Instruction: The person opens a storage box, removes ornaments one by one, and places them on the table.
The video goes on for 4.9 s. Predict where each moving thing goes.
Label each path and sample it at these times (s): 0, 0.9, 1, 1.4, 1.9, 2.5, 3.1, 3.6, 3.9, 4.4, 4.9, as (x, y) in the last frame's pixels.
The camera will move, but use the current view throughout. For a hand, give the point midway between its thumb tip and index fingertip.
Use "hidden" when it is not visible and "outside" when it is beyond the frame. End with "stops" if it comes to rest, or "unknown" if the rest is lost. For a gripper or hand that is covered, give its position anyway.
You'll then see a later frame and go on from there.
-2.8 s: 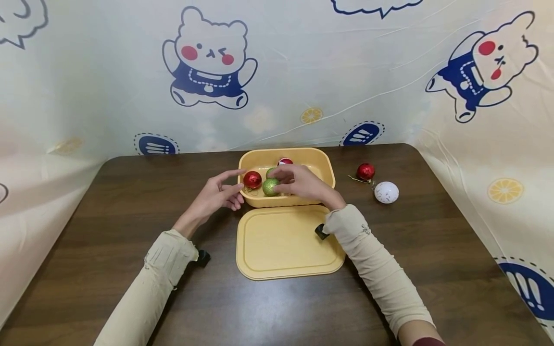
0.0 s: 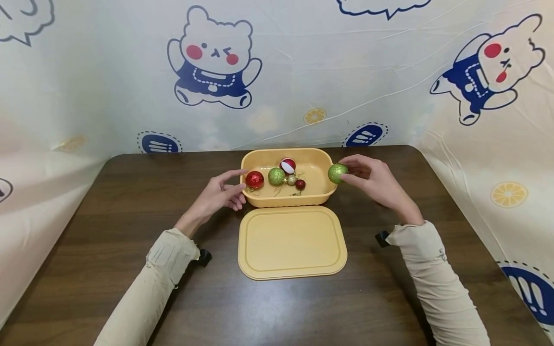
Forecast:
green glitter ball ornament: (338, 173) (365, 172) (368, 174) (370, 177) (368, 183) (368, 187) (362, 187) stops
right hand: (332, 171) (360, 169) (362, 171) (363, 175) (362, 180) (364, 182) (363, 179) (355, 176) (344, 175) (316, 174) (296, 173)

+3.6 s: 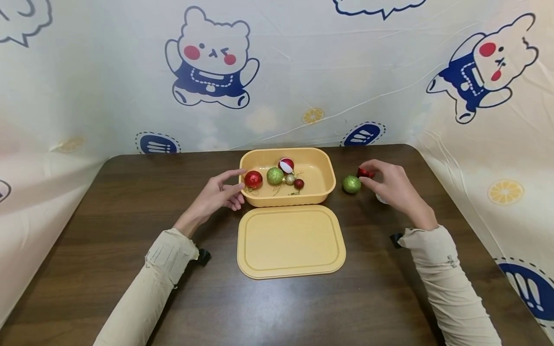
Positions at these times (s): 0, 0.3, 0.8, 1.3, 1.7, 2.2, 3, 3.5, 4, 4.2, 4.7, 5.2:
right hand: (353, 175) (342, 174) (315, 173) (294, 172) (278, 174) (266, 174) (265, 177) (263, 183) stops

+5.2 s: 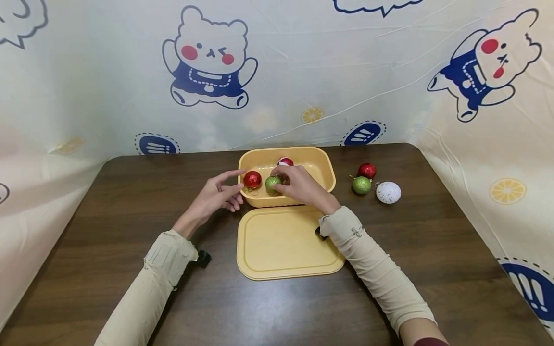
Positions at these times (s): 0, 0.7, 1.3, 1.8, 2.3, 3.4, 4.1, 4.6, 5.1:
green glitter ball ornament: (273, 185) (280, 176) (290, 178) (296, 174) (308, 173) (342, 167) (376, 161) (384, 166) (385, 172)
right hand: (263, 182) (270, 174) (281, 174) (288, 170) (300, 171) (338, 164) (370, 159) (380, 163) (381, 168)

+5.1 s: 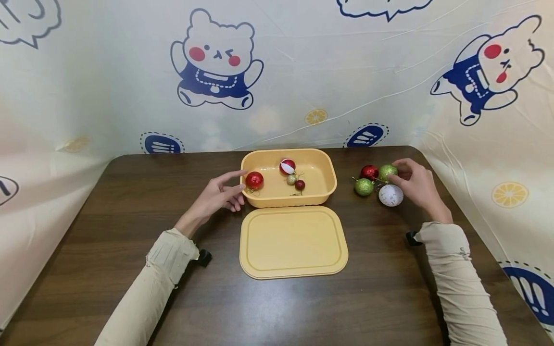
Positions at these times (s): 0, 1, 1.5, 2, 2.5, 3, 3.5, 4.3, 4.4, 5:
right hand: (383, 170) (382, 174) (383, 167) (377, 160) (363, 162) (331, 160) (292, 161) (254, 174) (252, 176) (243, 178)

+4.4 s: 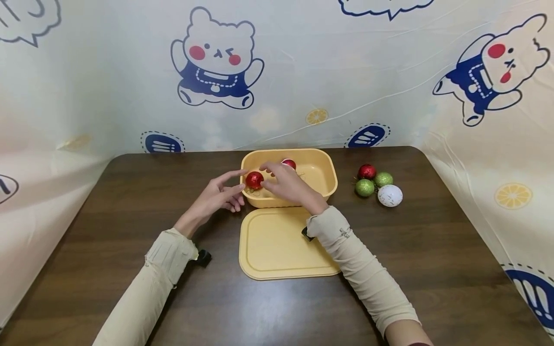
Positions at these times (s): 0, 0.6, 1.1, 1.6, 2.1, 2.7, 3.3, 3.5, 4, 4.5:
shiny red ball ornament: (254, 180) (255, 179) (255, 185) (256, 186) (256, 186) (260, 181) (267, 180) (270, 178) (282, 180) (297, 180)
right hand: (252, 176) (243, 178) (244, 184) (245, 184) (246, 183) (248, 180) (256, 179) (258, 178) (270, 181) (285, 182)

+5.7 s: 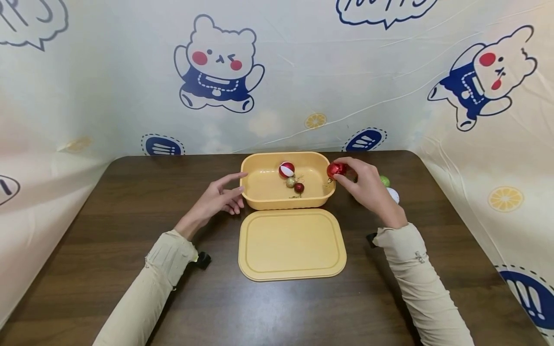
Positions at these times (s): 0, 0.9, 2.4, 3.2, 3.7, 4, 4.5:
shiny red ball ornament: (336, 170) (386, 164) (389, 178) stops
right hand: (327, 170) (378, 160) (391, 174) (378, 161) (348, 161) (322, 161) (299, 165)

